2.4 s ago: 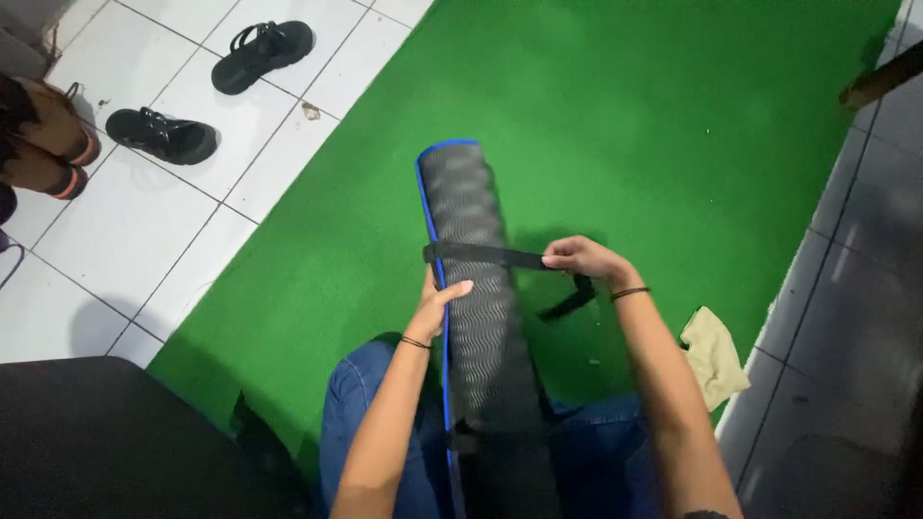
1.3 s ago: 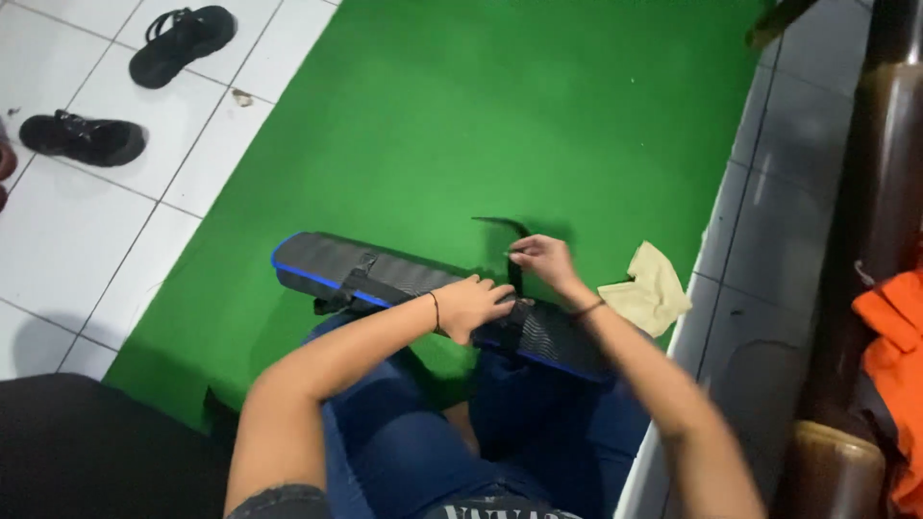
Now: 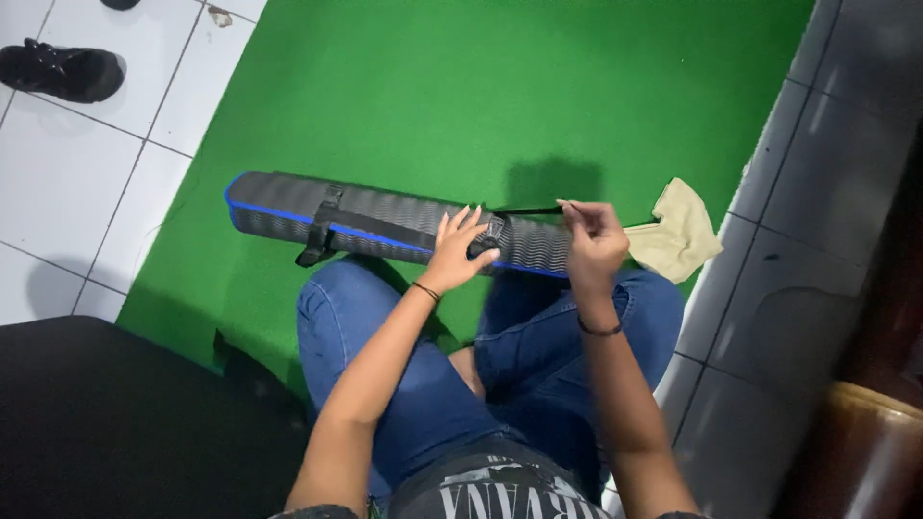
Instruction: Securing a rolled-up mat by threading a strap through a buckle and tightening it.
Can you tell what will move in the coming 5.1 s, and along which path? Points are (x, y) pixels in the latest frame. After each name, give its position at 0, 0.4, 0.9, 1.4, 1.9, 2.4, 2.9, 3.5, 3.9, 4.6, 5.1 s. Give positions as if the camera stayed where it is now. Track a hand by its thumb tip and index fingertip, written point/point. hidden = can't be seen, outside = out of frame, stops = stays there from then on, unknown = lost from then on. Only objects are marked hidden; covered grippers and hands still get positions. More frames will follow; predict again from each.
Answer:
left hand: (500, 255)/(488, 227) (496, 236)/(489, 231) (495, 233)/(489, 228) stops
right hand: (560, 205)/(566, 206) (577, 217)/(574, 237) (506, 219)/(501, 202) (495, 218)/(491, 218) (495, 218)/(492, 220) (493, 221)/(490, 222) (499, 226)/(489, 225) stops

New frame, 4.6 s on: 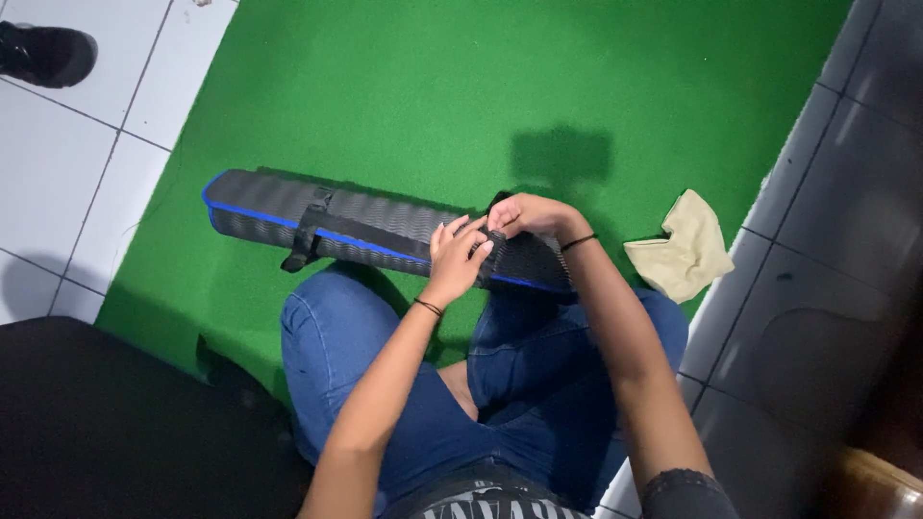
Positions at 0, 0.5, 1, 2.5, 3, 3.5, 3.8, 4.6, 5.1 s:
left hand: (492, 243)/(486, 243) (491, 243)/(485, 244) (493, 242)/(481, 233) (493, 241)/(484, 235) (493, 241)/(486, 230) (492, 242)/(492, 223) (494, 242)/(492, 227) (491, 246)/(487, 237) (491, 246)/(488, 234)

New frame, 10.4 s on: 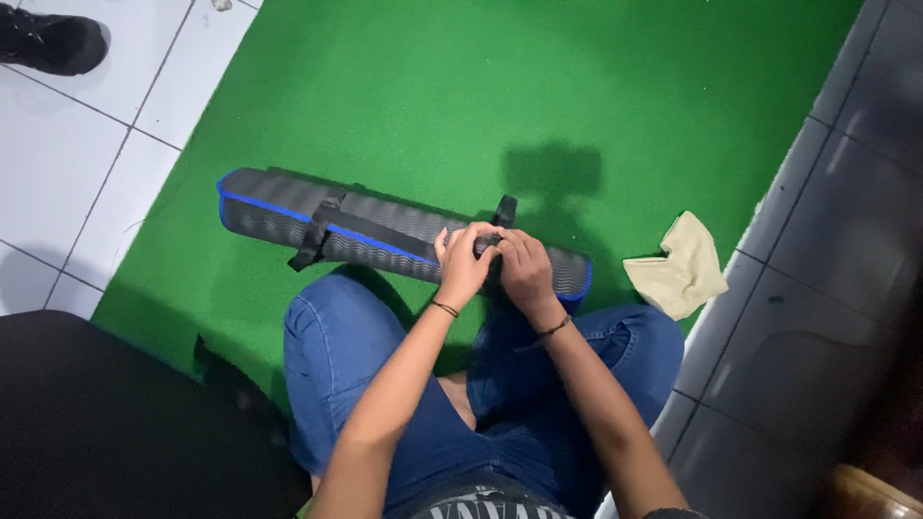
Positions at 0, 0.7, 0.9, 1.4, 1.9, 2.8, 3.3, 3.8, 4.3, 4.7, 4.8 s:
black buckle strap: (498, 232) (499, 268) (499, 271) (497, 251) (497, 254) (498, 255) (496, 264) (496, 279) (490, 292) stops
left hand: (497, 251)/(492, 233) (490, 253)/(497, 233) (490, 254)/(497, 233) (490, 257)/(494, 236) (488, 261)/(493, 239) (496, 252)/(497, 243) (495, 266)/(494, 257) (491, 275)/(491, 268) (485, 290)/(485, 286) stops
right hand: (499, 245)/(498, 243) (496, 313)/(498, 298) (501, 315)/(486, 317) (504, 253)/(508, 250) (502, 249)/(519, 248) (505, 250)/(521, 252) (495, 267)/(500, 258) (503, 268)/(502, 272) (494, 284)/(492, 287) stops

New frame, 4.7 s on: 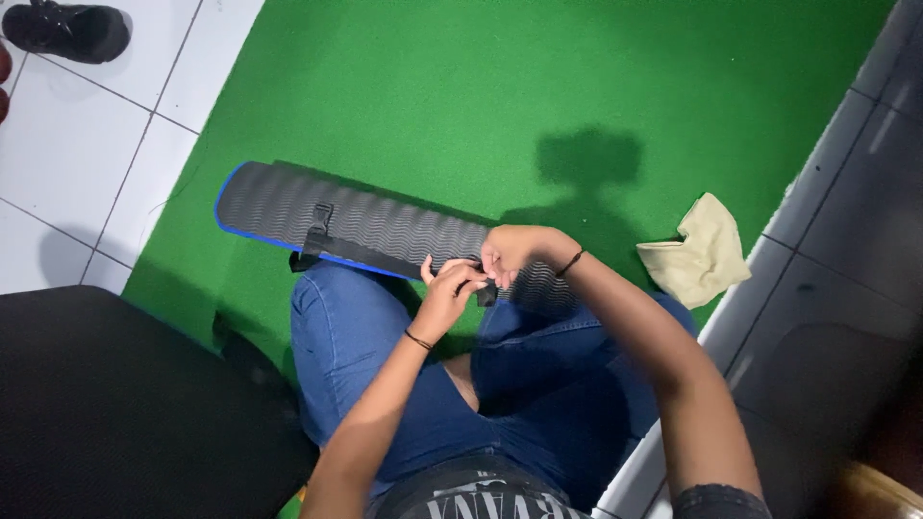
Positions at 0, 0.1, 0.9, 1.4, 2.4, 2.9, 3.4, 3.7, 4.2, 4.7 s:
black buckle strap: (487, 284) (488, 285) (488, 270) (486, 268) (486, 277) (486, 277) (487, 274) (489, 266) stops
left hand: (484, 283)/(483, 281) (485, 284)/(482, 282) (483, 281)/(481, 278) (481, 280)/(477, 274) (479, 288)/(481, 279) (476, 287)/(481, 279) (481, 275)/(483, 263) stops
right hand: (496, 274)/(488, 275) (496, 274)/(489, 276) (496, 286)/(493, 276) (484, 282)/(489, 279) (486, 291)/(490, 290) (490, 293)/(493, 292) (500, 288)/(511, 289) (503, 275)/(507, 272) (503, 276)/(504, 267) (489, 272)/(488, 272)

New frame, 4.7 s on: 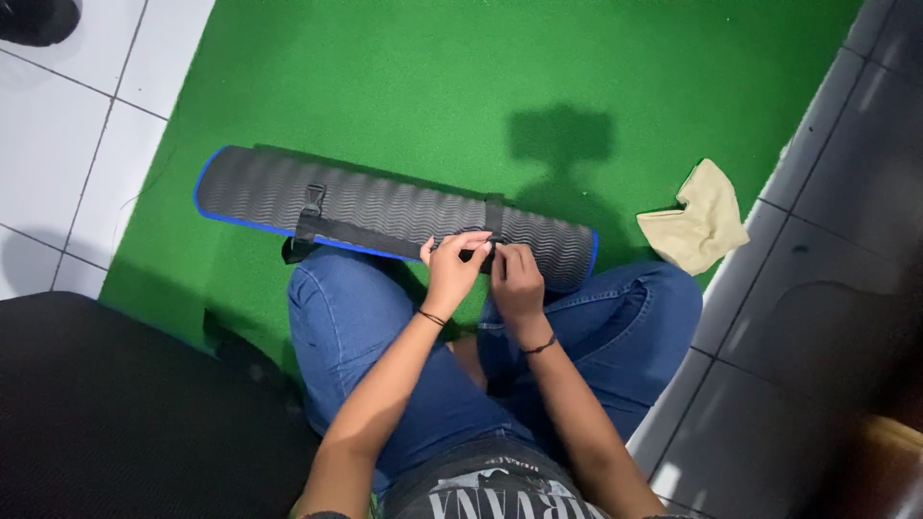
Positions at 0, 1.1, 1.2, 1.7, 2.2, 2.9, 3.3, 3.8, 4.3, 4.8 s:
right hand: (498, 246)/(497, 246) (513, 257)/(524, 244) (510, 257)/(519, 247) (503, 250)/(516, 252) stops

